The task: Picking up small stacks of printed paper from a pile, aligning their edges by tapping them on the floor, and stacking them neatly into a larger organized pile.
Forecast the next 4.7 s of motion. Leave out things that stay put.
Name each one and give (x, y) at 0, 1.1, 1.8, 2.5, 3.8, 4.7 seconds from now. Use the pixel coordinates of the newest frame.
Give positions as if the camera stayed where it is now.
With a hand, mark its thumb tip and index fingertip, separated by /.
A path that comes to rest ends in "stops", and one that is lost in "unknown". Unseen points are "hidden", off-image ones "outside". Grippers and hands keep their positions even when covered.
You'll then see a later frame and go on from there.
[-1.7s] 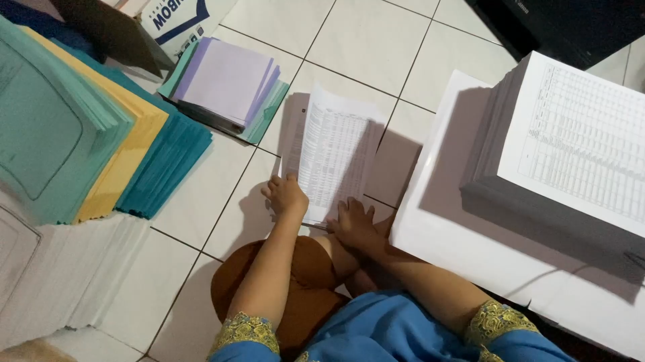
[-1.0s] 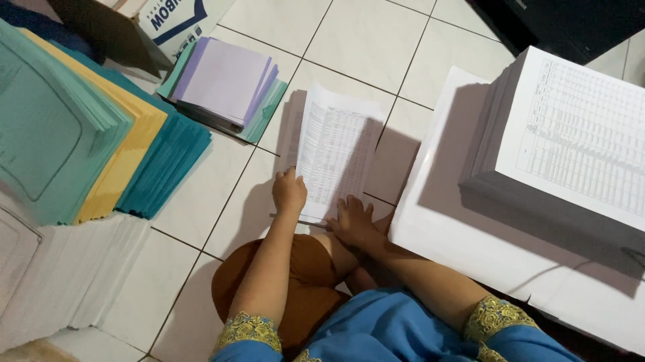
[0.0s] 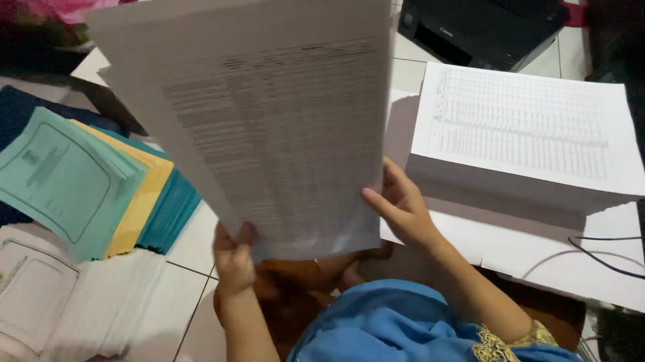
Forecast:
small stack of printed sheets: (270, 136) (527, 205) (578, 191) (551, 160) (521, 175) (532, 200)
left hand: (248, 222)/(238, 204) (427, 204)/(423, 184) (464, 205)/(460, 182) (451, 180)/(453, 173) (422, 197)/(409, 173) (456, 188)/(448, 172)
right hand: (359, 190)/(365, 147) (565, 219)/(572, 201) (604, 240)/(627, 232) (566, 210)/(579, 198) (563, 227)/(580, 217) (558, 213)/(571, 202)

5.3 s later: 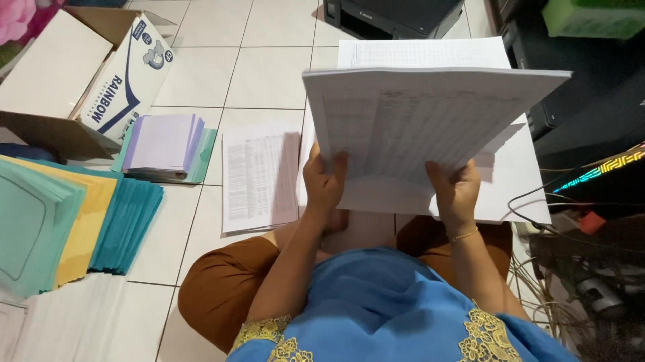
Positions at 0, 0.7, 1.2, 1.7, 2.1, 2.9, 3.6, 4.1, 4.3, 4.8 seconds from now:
small stack of printed sheets: (411, 123) (413, 98) (425, 128) (419, 120) (417, 153) (417, 156) (415, 158) (409, 148) (409, 136) (440, 40)
left hand: (345, 151)/(344, 153) (341, 156)/(342, 172) (417, 99)/outside (303, 104)/(298, 107) (320, 170)/(322, 173) (321, 165)/(323, 157) (322, 167)/(328, 178) (322, 167)/(326, 169) (321, 171)/(320, 159) (341, 83)/(349, 76)
right hand: (427, 163)/(438, 156) (422, 168)/(430, 169) (446, 139)/(454, 116) (508, 166)/(530, 114) (475, 180)/(487, 168) (477, 179)/(492, 170) (465, 184)/(477, 174) (466, 183)/(475, 171) (465, 179)/(470, 168) (519, 90)/(526, 69)

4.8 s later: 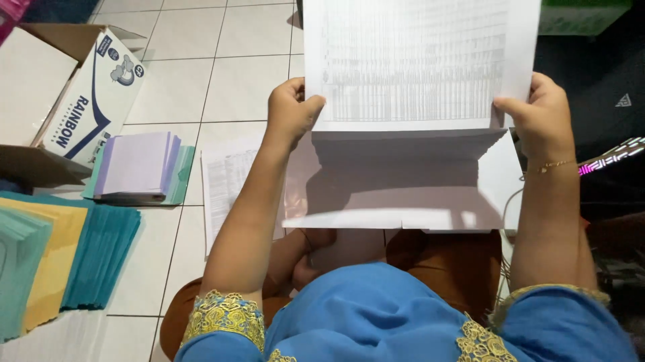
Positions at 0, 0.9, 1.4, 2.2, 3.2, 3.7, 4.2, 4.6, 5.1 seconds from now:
small stack of printed sheets: (415, 52) (408, 88) (405, 87) (403, 91) (399, 85) stops
left hand: (316, 102)/(324, 94) (325, 111)/(326, 98) (319, 108)/(308, 108) (318, 116)/(324, 101) (285, 144)/(276, 114) (192, 223)/(182, 228) (209, 217)/(199, 217) (206, 218)/(197, 216) (205, 219)/(196, 212)
right hand: (498, 100)/(503, 79) (483, 104)/(476, 84) (482, 107)/(473, 84) (485, 111)/(484, 91) (405, 137)/(400, 114) (209, 252)/(199, 230) (250, 215)/(252, 197) (251, 213)/(256, 195) (254, 217)/(264, 196)

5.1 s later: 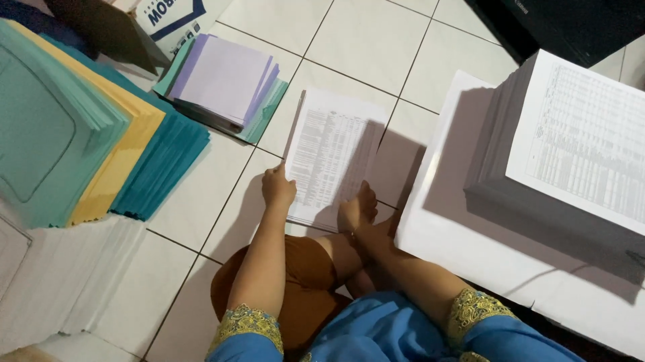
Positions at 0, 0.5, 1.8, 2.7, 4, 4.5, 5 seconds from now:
small stack of printed sheets: (333, 159) (331, 159) (295, 161) outside outside outside outside
left hand: (292, 182)/(283, 168) (290, 182)/(281, 172) (234, 209)/(218, 180) (604, 299)/(591, 255) (638, 316)/(613, 279) outside outside
right hand: (346, 203)/(364, 185) (341, 202)/(358, 186) (360, 196)/(372, 162) outside outside outside (615, 307)/(624, 291)

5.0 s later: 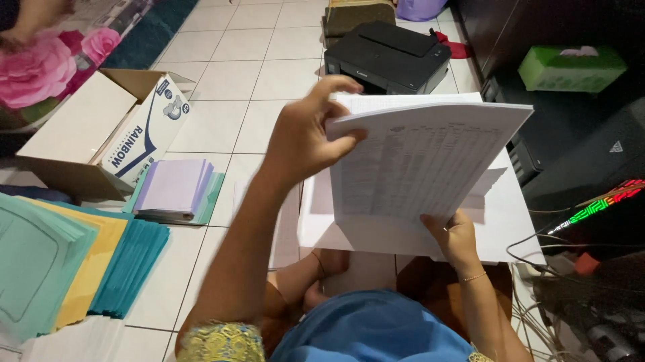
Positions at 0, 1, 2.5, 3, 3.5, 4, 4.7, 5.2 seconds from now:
small stack of printed sheets: (413, 161) (427, 186) (415, 203) (416, 185) (409, 201) (409, 208) (406, 199) (411, 181)
left hand: (369, 139)/(357, 92) (324, 188)/(319, 174) (330, 215)/(325, 206) (323, 186)/(317, 176) (338, 198)/(325, 184) (326, 202)/(317, 192) (328, 204)/(325, 196) (335, 185)/(325, 168)
right hand: (423, 218)/(431, 207) (501, 206)/(547, 203) (494, 213)/(507, 208) (484, 207)/(504, 189) (468, 214)/(475, 197) (475, 215)/(488, 197) (465, 218)/(473, 204) (461, 201)/(474, 187)

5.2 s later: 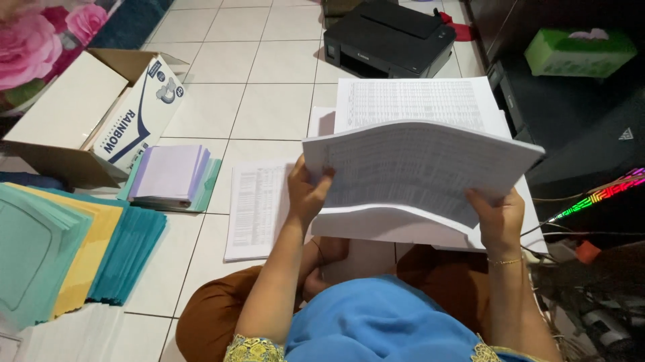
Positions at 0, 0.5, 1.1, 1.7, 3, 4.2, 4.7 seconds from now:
small stack of printed sheets: (413, 169) (412, 192) (411, 186) (426, 130) (420, 115) stops
left hand: (335, 173)/(325, 155) (323, 190)/(318, 184) (329, 187)/(328, 184) (337, 157)/(335, 147) (351, 132)/(346, 129) (353, 127)/(348, 127) (354, 126)/(338, 124)
right hand: (465, 191)/(478, 176) (486, 212)/(497, 204) (467, 208)/(474, 197) (490, 172)/(501, 155) (485, 131)/(486, 111) (479, 130)/(483, 119) (472, 132)/(480, 133)

